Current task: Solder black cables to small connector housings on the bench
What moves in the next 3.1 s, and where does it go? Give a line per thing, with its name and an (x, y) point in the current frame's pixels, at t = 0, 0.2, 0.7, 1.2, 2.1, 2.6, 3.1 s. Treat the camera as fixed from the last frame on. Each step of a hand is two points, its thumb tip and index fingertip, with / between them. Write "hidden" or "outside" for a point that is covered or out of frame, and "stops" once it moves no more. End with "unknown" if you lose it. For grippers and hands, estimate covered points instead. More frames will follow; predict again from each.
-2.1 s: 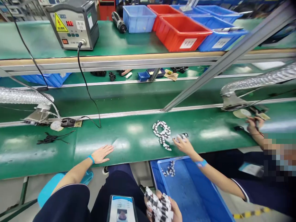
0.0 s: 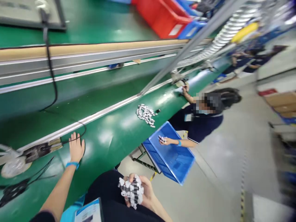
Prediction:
handful of white and black connector housings: (131, 191) (130, 174) (128, 141) (149, 109) hidden hidden hidden
pile of white and black connector housings: (146, 115) (146, 115) (146, 115) (146, 115) (140, 109) (119, 122) (103, 130)
left hand: (87, 140)/(83, 133) (103, 150)/(104, 144) (126, 133)/(128, 131) (140, 115)/(135, 114) (147, 114)/(148, 105) (126, 129)/(124, 118) (119, 133)/(115, 125)
right hand: (138, 174)/(132, 181) (136, 163)/(129, 165) (133, 134)/(129, 135) (154, 111)/(151, 107) (148, 110)/(149, 105) (128, 122)/(126, 114) (165, 105)/(164, 106)

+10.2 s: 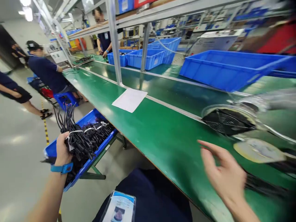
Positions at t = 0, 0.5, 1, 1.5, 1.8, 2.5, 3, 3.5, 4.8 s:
black cable bundle with white tie: (118, 147) (173, 142) (175, 138) stops
right hand: (200, 148)/(197, 140) (177, 114)/(172, 116) (182, 114)/(180, 115) (184, 113)/(180, 114) (184, 114)/(181, 115) (182, 113)/(180, 115) (181, 114)/(179, 115) (179, 115)/(179, 117) (179, 117)/(180, 115)

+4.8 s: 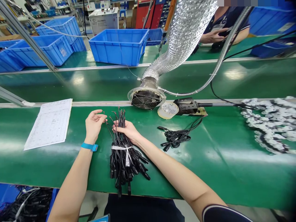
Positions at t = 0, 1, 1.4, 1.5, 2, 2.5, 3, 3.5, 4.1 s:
left hand: (106, 116)/(102, 111) (115, 125)/(114, 125) (112, 125)/(111, 128) (111, 121)/(111, 123) (118, 114)/(114, 112) (111, 114)/(109, 112) (110, 112)/(110, 114) (109, 112)/(110, 114) (109, 114)/(110, 110)
right hand: (113, 130)/(115, 123) (115, 127)/(116, 122) (117, 120)/(116, 121) (117, 119)/(116, 121) (115, 120)/(116, 122) (118, 118)/(114, 121) (116, 120)/(113, 123) stops

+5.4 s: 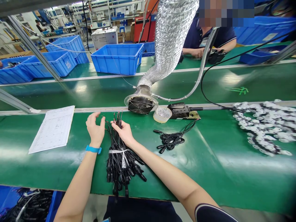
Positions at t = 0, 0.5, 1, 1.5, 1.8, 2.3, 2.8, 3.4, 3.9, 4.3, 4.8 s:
left hand: (105, 117)/(104, 115) (112, 122)/(113, 121) (110, 120)/(110, 115) (109, 119)/(108, 116) (111, 121)/(112, 119) (111, 119)/(112, 116) (111, 117)/(111, 113) (112, 121)/(114, 118) (111, 121)/(114, 117) (111, 121)/(112, 120) (109, 117)/(110, 113)
right hand: (112, 124)/(111, 123) (112, 124)/(112, 127) (114, 122)/(113, 129) (115, 122)/(115, 130) (114, 123)/(114, 130) (113, 124)/(115, 131) (112, 124)/(113, 131) (114, 123)/(115, 131) (113, 124)/(116, 131) (113, 124)/(115, 131) (112, 126)/(112, 131)

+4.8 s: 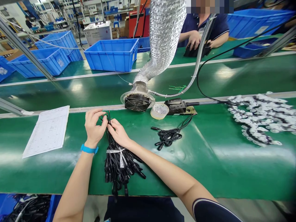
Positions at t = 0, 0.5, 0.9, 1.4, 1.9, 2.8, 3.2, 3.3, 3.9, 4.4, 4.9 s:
black cable bundle with white tie: (117, 157) (117, 157) (117, 157) (118, 156) (117, 158) (93, 141) (93, 141) (93, 140) (91, 146) stops
left hand: (105, 116)/(106, 113) (105, 116)/(106, 114) (105, 116)/(106, 115) (109, 125)/(111, 123) (104, 134)/(97, 125) (95, 144)/(94, 136) (92, 141)/(94, 142) (92, 142)/(94, 142) (85, 133)/(86, 131) (89, 137)/(92, 137) (87, 130)/(88, 129)
right hand: (108, 125)/(108, 130) (108, 126)/(108, 131) (107, 126)/(109, 131) (109, 125)/(110, 130) (119, 128)/(119, 122) (103, 139)/(100, 134) (97, 138)/(96, 139) (96, 137)/(95, 138) (91, 140)/(92, 141) stops

